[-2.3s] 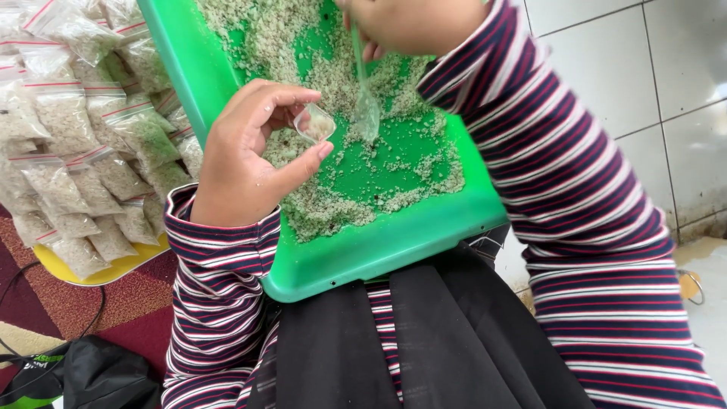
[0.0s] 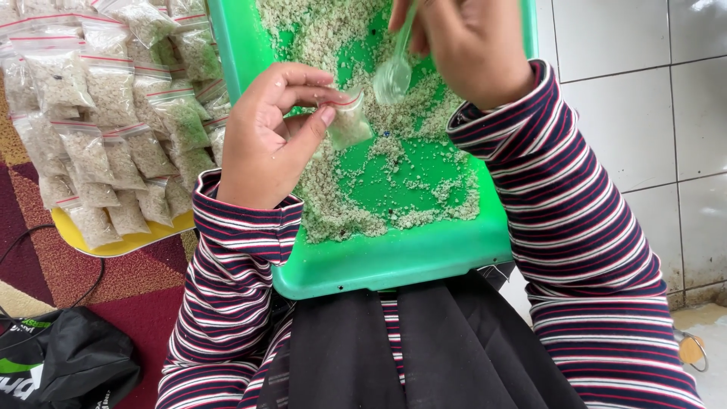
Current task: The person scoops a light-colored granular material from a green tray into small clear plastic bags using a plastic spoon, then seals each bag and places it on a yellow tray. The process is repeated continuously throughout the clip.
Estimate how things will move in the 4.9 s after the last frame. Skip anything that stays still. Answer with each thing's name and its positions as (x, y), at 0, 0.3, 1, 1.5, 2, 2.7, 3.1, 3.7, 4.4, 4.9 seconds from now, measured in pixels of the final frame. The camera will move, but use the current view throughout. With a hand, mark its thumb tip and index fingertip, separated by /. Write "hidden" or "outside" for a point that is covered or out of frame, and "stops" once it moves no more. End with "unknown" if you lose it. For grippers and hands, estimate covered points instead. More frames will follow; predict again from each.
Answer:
clear plastic spoon: (399, 55) (400, 56) (403, 61) (381, 55) (393, 56) (374, 65) (351, 72) hidden hidden (364, 59)
small zip bag of granules: (348, 120) (342, 100) (323, 86) (316, 99) (319, 71) (311, 78) (311, 94) (319, 99) (330, 107) (328, 108)
left hand: (331, 107)/(327, 81) (314, 92)/(306, 71) (303, 80)/(301, 82) (303, 82)/(302, 85) (334, 101)/(329, 75) (324, 93)/(315, 89) (335, 112)/(313, 64) (348, 118)/(330, 75) (351, 132)/(338, 94) (353, 135)/(336, 98)
right hand: outside/(382, 21) (339, 148)/(380, 120) (342, 78)/(346, 73) (321, 90)/(332, 87) (334, 61)/(333, 47) (321, 87)/(345, 61) (337, 28)/(352, 34) (319, 61)/(328, 70) unknown

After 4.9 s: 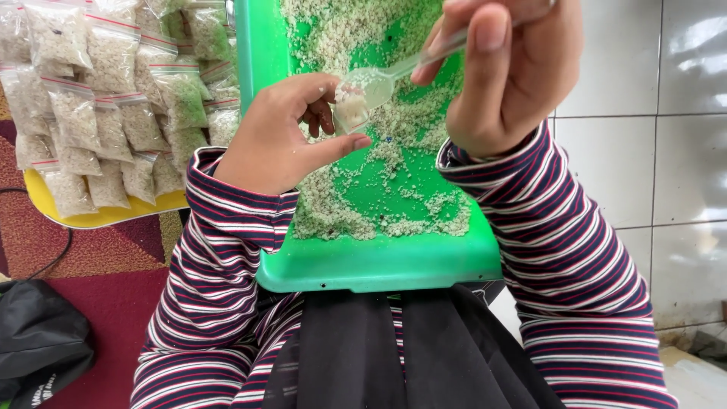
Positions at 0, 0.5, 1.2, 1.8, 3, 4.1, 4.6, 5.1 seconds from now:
clear plastic spoon: (407, 66) (412, 42) hidden hidden (425, 79) (407, 120) (408, 125) (416, 104)
small zip bag of granules: (350, 110) (351, 123) (359, 120) (362, 119) (360, 98) (368, 102) (369, 114) (367, 90)
left hand: (371, 139)/(358, 102) (370, 152)/(355, 111) (379, 142)/(370, 103) (383, 144)/(370, 101) (366, 112)/(372, 65) (374, 114)/(361, 114) (372, 118)/(355, 132) (363, 100)/(357, 94)
right hand: (502, 14)/(471, 1) outside (365, 48)/(382, 67) (365, 52)/(369, 71) (407, 53)/(395, 61) (375, 104)/(389, 122) (380, 109)/(388, 123) (383, 104)/(399, 108)

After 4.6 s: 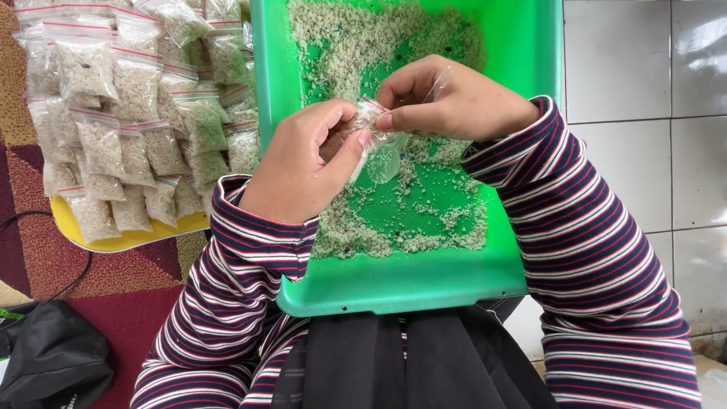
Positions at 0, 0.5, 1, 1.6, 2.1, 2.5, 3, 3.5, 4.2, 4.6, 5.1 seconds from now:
clear plastic spoon: (402, 136) (409, 116) (413, 74) (418, 106) (418, 95) (425, 98) (420, 101) (424, 105) (406, 126) (413, 122) (414, 127)
small zip bag of granules: (363, 127) (361, 105) (342, 80) (338, 117) (346, 120) (352, 125) (349, 130) (352, 125) (351, 136) (352, 128) (353, 109)
left hand: (366, 131)/(350, 145) (357, 115)/(350, 109) (328, 98)/(338, 73) (337, 102)/(333, 103) (335, 102)/(331, 111) (348, 117)/(347, 123) (343, 116)/(345, 122) (352, 120)/(351, 126) (349, 109)/(343, 115) (375, 131)/(345, 88) (352, 120)/(358, 116)
right hand: (374, 122)/(383, 135) (377, 118)/(393, 121) (364, 80)/(368, 70) (355, 111)/(365, 110) (358, 110)/(368, 108) (359, 117)/(375, 118) (355, 124)/(362, 121) (354, 126)/(367, 126) (356, 164)/(385, 146) (365, 130)/(373, 143) (369, 140)/(381, 142)

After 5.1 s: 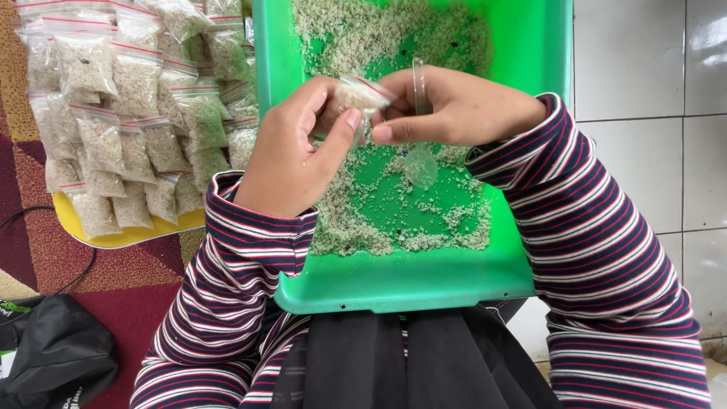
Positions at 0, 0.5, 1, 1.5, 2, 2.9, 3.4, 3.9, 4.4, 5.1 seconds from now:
clear plastic spoon: (420, 123) (429, 127) (430, 125) (421, 98) (453, 70) (431, 86) (430, 86) (436, 75) (427, 74) (437, 69)
small zip bag of granules: (359, 105) (358, 125) (355, 129) (354, 94) (356, 75) (349, 108) (354, 111) (360, 103) (340, 109) (351, 94)
left hand: (358, 116)/(364, 111) (365, 127)/(345, 146) (364, 129)/(332, 147) (364, 106)/(367, 100) (330, 85)/(333, 71) (331, 92)/(331, 99) (346, 99)/(347, 104) (343, 96)/(341, 105) (355, 114)/(349, 97) (364, 120)/(359, 86)
right hand: (374, 135)/(387, 138) (383, 145)/(396, 143) (392, 156)/(386, 134) (368, 116)/(376, 113) (368, 63)/(382, 59) (357, 101)/(365, 92) (357, 106)/(364, 100) (361, 95)/(369, 94) (346, 104)/(355, 99) (365, 65)/(376, 70)

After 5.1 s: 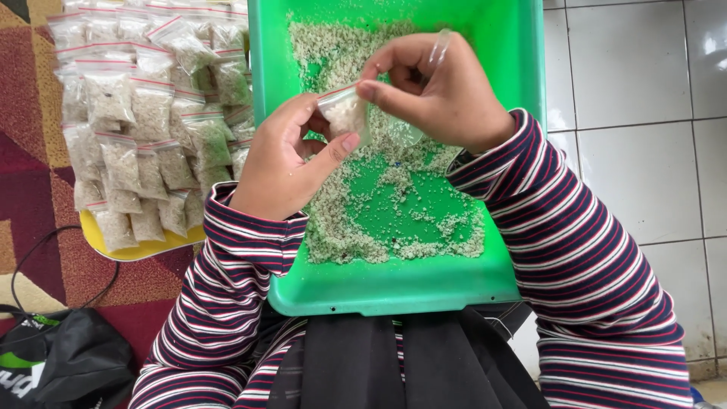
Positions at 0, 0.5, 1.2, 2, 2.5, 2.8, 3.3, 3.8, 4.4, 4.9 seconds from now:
clear plastic spoon: (420, 89) (409, 99) (423, 105) (448, 86) (423, 103) (382, 91) (167, 73) (167, 71) (410, 20) (300, 145)
small zip bag of granules: (344, 115) (374, 124) (397, 122) (390, 109) (380, 101) (357, 88) (212, 94) (222, 113) (130, 88) (130, 88)
left hand: (356, 137)/(352, 108) (348, 137)/(347, 125) (349, 140)/(351, 111) (341, 125)/(347, 106) (328, 116)/(338, 103) (283, 132)/(278, 103) (103, 131)/(102, 126) (122, 137)/(113, 136) (115, 162)/(126, 155) (242, 122)/(244, 122)
right hand: (355, 89)/(365, 93) (354, 91)/(361, 99) (380, 85)/(382, 106) (428, 34)/(407, 56) (372, 77)/(376, 89) (318, 71)/(326, 74) (155, 78)/(197, 81) (137, 79)/(173, 85) outside (243, 71)/(257, 116)

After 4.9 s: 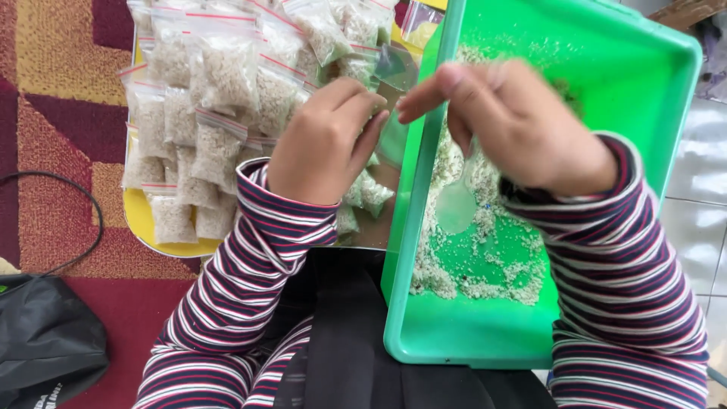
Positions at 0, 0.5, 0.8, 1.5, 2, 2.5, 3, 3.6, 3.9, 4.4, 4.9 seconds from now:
clear plastic spoon: (468, 165) (484, 143) (495, 138) (502, 143) (562, 168) (594, 168) (597, 164) (556, 140) (534, 130) stops
empty clear zip bag: (393, 139) (393, 139) (400, 97) (437, 58) (718, 155) outside outside outside outside outside outside
left hand: (387, 112)/(381, 110) (377, 134)/(383, 134) (373, 135)/(377, 136) (397, 122)/(404, 123) (504, 164)/(499, 148) (455, 178)/(439, 145) (541, 164)/(529, 157) (528, 123)/(509, 127) (528, 122)/(503, 128) (531, 115)/(514, 122) (507, 119)/(500, 127)
right hand: (448, 68)/(406, 111) (474, 71)/(431, 134) (485, 68)/(441, 129) (464, 106)/(442, 115) (516, 150)/(521, 159) (581, 138)/(572, 145) (575, 147)/(560, 150) (537, 113)/(549, 124) (527, 111)/(523, 114) (516, 132)/(517, 134) (527, 117)/(524, 126)

